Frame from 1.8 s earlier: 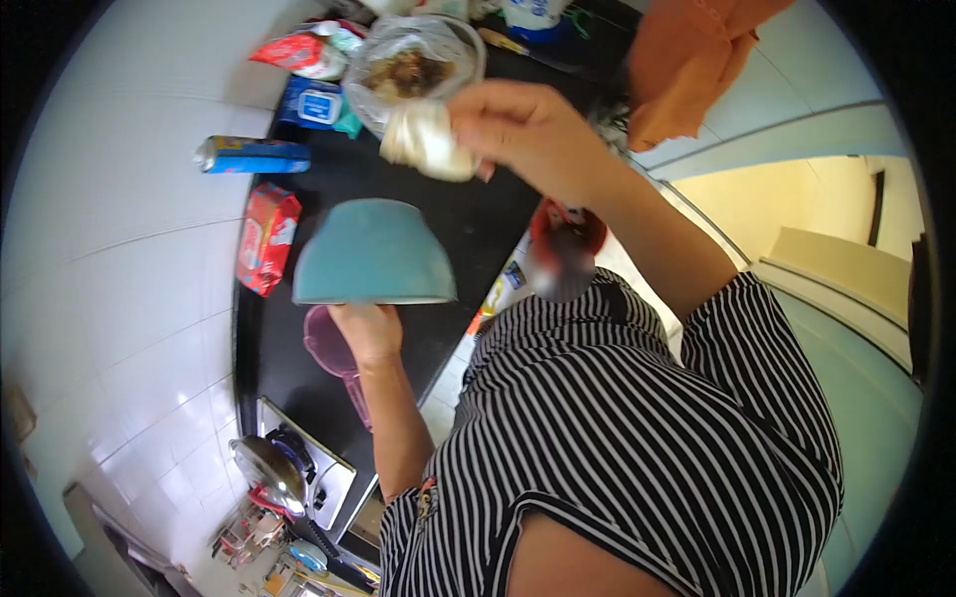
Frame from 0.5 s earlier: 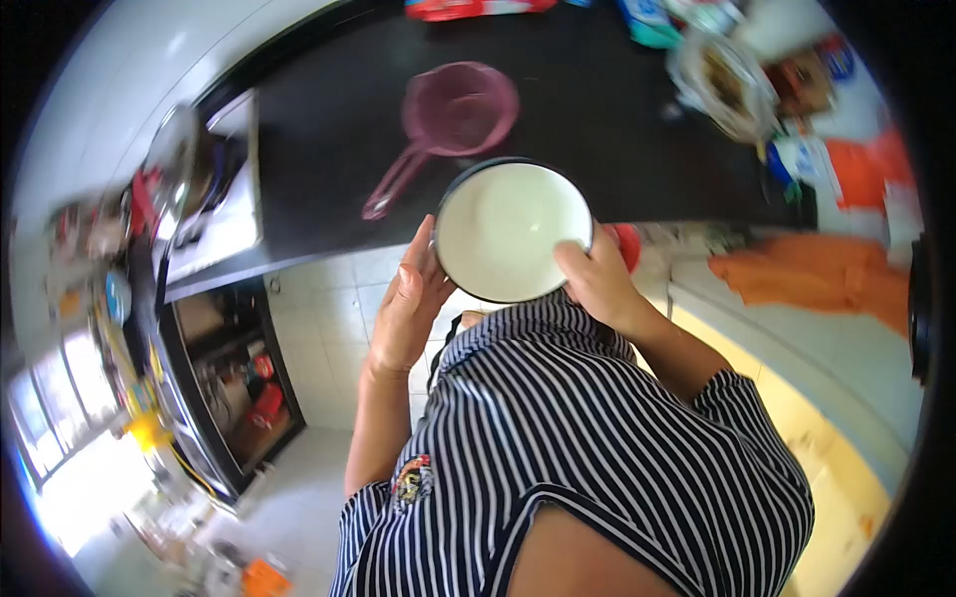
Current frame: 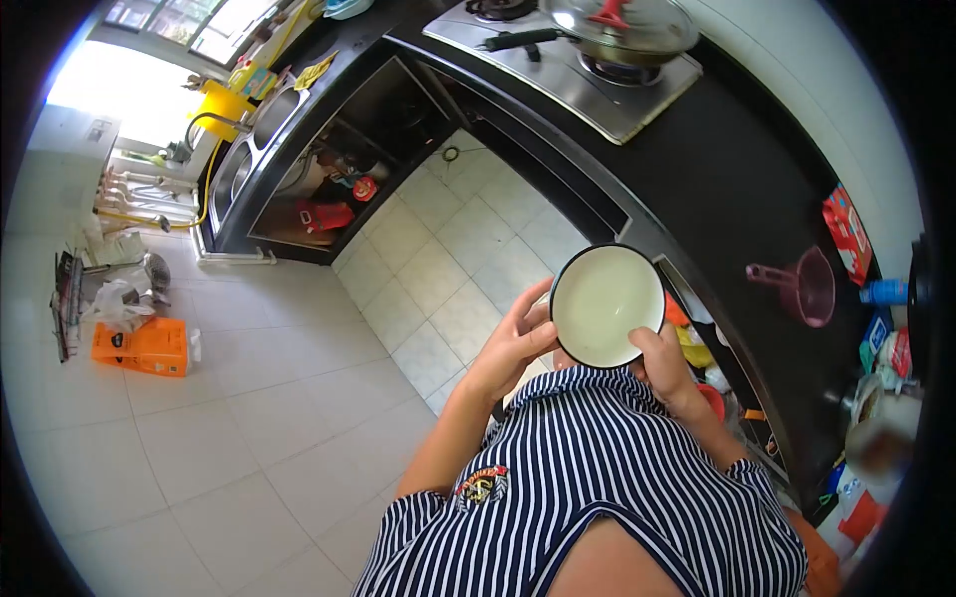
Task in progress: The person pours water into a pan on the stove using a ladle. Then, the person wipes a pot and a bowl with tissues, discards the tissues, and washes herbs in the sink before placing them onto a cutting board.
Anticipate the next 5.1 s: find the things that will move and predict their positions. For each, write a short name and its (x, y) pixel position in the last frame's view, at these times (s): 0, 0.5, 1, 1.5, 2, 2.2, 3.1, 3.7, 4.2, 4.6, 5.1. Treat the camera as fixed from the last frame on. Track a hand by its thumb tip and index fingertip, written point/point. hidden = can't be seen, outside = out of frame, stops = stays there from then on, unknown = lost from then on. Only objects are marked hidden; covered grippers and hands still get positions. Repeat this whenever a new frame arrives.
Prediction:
teal bowl with white interior: (606, 306) (357, 157) (264, 151) (242, 128) (287, 131) (295, 129) stops
yellow cutting board: (221, 109) (221, 109) (221, 109) (221, 109) (221, 109) (221, 109) (218, 113) (247, 44) (341, 43) (345, 59) (353, 71)
yellow dishcloth: (314, 72) (314, 72) (314, 72) (314, 72) (314, 72) (314, 72) (314, 72) (314, 72) (322, 56) (309, 45) (307, 57)
left hand: (558, 325)/(554, 282) (329, 171)/(345, 167) (259, 172)/(269, 170) (240, 139)/(245, 137) (286, 141)/(288, 142) (291, 141)/(293, 141) (232, 174)/(233, 178) (258, 103)/(258, 96) (305, 60)/(309, 52) (295, 47)/(295, 41) (249, 137)/(249, 130)
right hand: (635, 328)/(622, 330) (390, 161)/(388, 172) (273, 136)/(291, 144) (286, 85)/(293, 88) (279, 68)/(283, 71) (283, 76)/(288, 79) (207, 94)/(209, 93) (233, 22)/(235, 25) (332, 13)/(330, 19) (348, 29)/(349, 33) (348, 42)/(352, 49)

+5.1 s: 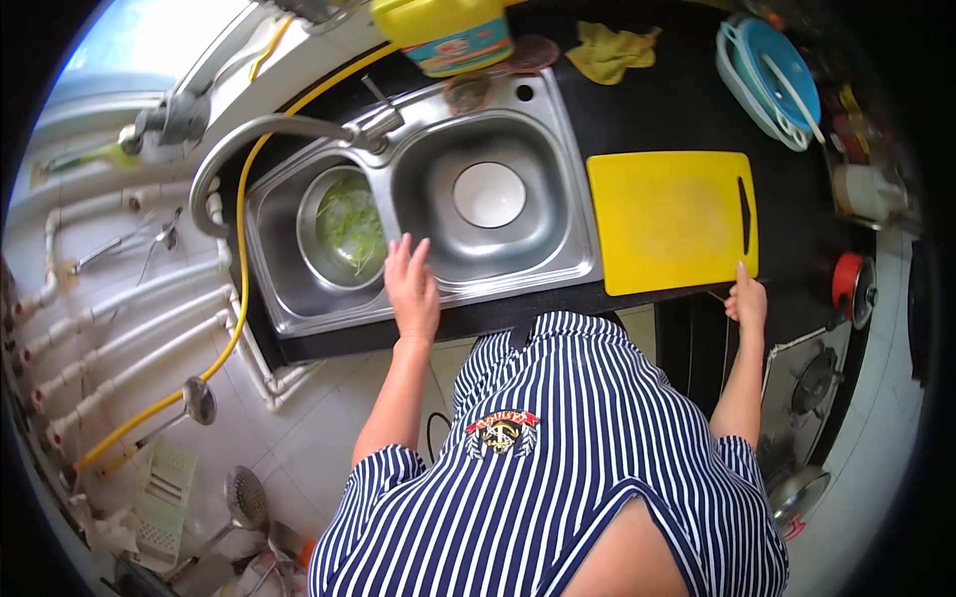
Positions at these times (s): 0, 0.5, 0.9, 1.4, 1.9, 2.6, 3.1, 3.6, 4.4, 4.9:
bunch of green herbs: (350, 224) (350, 224) (362, 218) (369, 210) (380, 223) (363, 217) (317, 210) (351, 217) (336, 207) (383, 191)
left hand: (424, 268)/(424, 241) (364, 215)/(345, 194) (370, 213)/(353, 202) (371, 194)/(357, 184) (378, 224)/(381, 206) (388, 194)/(359, 180) (308, 198)/(311, 188) (361, 204)/(338, 204) (333, 216)/(338, 212) (396, 203)/(379, 193)
right hand: (741, 260)/(734, 291) (619, 251)/(625, 267) (578, 272)/(586, 289) (544, 259)/(556, 274) (535, 265)/(547, 278) (535, 270)/(548, 283) (541, 270)/(553, 282) (551, 274)/(563, 287) (557, 274)/(567, 282) (564, 278)/(575, 288)

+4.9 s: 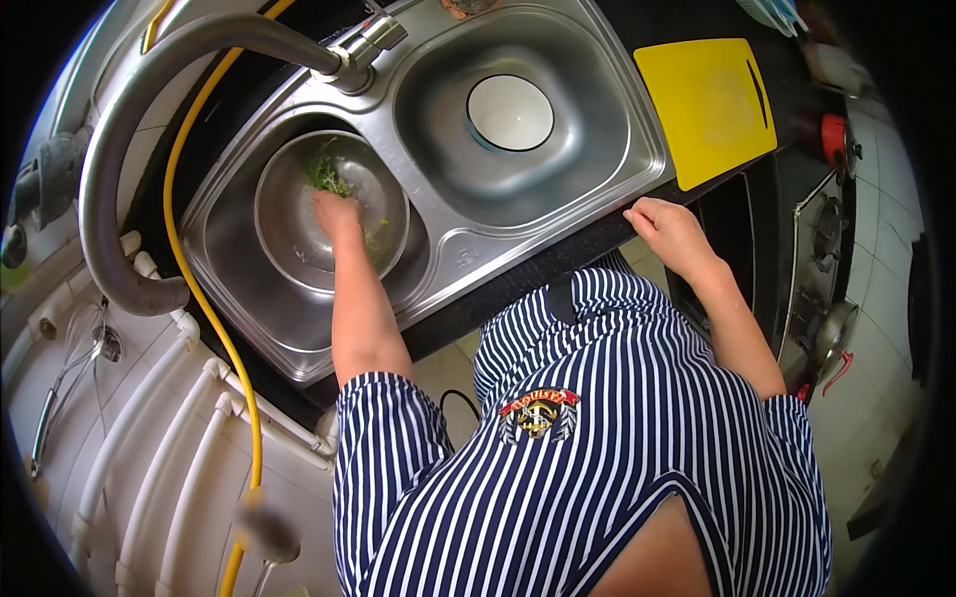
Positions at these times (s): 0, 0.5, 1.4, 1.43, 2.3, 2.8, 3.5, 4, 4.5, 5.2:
bunch of green herbs: (329, 182) (271, 225) (267, 254) (268, 256) (473, 196) (525, 144) (585, 118) (606, 97) (644, 77) (619, 126)
left hand: (350, 191)/(323, 188) (292, 232)/(290, 222) (299, 252)/(292, 238) (300, 254)/(293, 240) (461, 200)/(458, 179) (523, 185)/(522, 161) (513, 163)/(514, 119) (494, 189)/(495, 143) (399, 191)/(410, 164) (558, 152)/(559, 124)
right hand: (632, 214)/(644, 222) (634, 211)/(644, 216) (665, 213)/(675, 220) (666, 212)/(676, 219) (555, 291)/(406, 119) (496, 72)/(454, 78) (603, 16)/(556, 20) outside (670, 3)/(646, 0) (648, 33)/(621, 33)

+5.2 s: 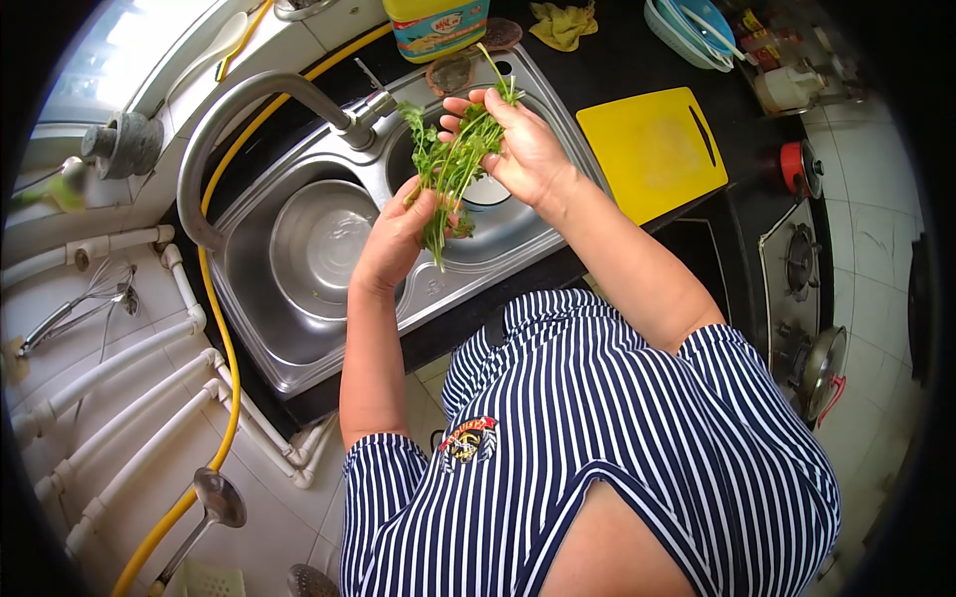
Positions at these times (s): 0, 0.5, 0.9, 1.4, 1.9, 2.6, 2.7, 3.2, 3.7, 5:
teal bowl with white interior: (484, 181) (484, 181) (484, 181) (484, 181) (484, 181) (472, 182) (479, 177) (493, 145) stops
bunch of green herbs: (456, 158) (472, 161) (491, 140) (632, 149) stops
left hand: (431, 187)/(447, 174) (460, 201)/(467, 191) (485, 181)/(491, 168) (641, 159)/(633, 139) (626, 154)/(616, 129) (445, 197)/(449, 206) (450, 187)/(451, 199) (457, 191)/(447, 187) (473, 234)/(462, 229) (590, 172)/(583, 152)
right hand: (494, 90)/(473, 96) (526, 93)/(508, 97) (557, 87)/(542, 90) (699, 127)/(682, 124) (712, 134)/(705, 126) (693, 133)/(680, 125) (683, 136)/(669, 129) (662, 137)/(647, 132) (675, 153)/(661, 147) (632, 121)/(627, 95)

